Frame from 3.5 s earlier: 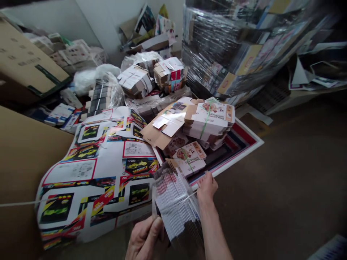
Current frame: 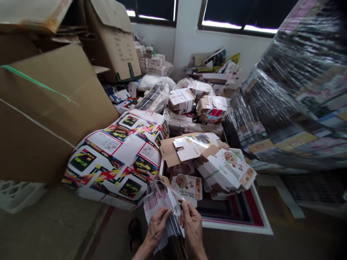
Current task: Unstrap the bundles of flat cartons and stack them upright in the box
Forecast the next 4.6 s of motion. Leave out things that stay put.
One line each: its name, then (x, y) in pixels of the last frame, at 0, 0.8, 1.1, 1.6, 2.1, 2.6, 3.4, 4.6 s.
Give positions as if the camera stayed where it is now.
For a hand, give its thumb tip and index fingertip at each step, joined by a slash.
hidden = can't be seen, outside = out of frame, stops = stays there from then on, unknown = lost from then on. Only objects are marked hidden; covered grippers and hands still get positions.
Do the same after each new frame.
left hand: (170, 210)/(171, 215) (152, 219)/(154, 228) (163, 205)/(163, 214) (171, 202)/(173, 207) (170, 203)/(169, 212) (169, 200)/(167, 203) (167, 211)/(172, 206) (160, 216)/(164, 217)
right hand: (183, 201)/(177, 202) (172, 207)/(166, 212) (184, 192)/(180, 193) (178, 196)/(175, 196) (167, 191)/(165, 183) (169, 202)/(169, 203) (169, 207)/(170, 211) (171, 201)/(173, 206)

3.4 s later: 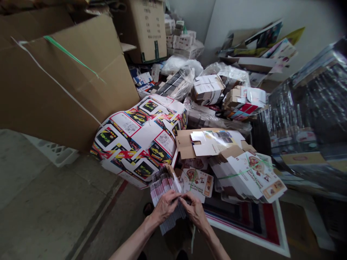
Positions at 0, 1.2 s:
left hand: (178, 200)/(183, 197) (170, 204)/(174, 205)

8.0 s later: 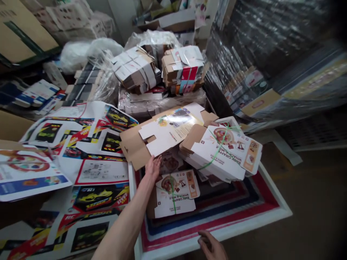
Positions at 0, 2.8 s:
small bundle of white giraffe-print flat cartons: (173, 194) (176, 200)
long flat brown and white carton: (164, 131) (157, 125)
left hand: (154, 155)/(154, 154) (161, 172)/(159, 172)
right hand: (200, 239)/(197, 235) (192, 184)/(193, 182)

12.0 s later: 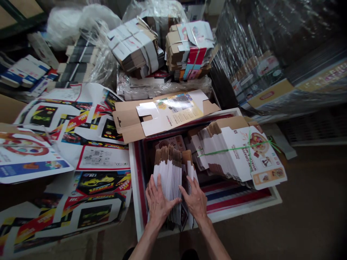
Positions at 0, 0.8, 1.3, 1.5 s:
right hand: (183, 185)/(187, 177) (189, 187)/(188, 176) (176, 186)/(180, 176) (186, 186)/(184, 174)

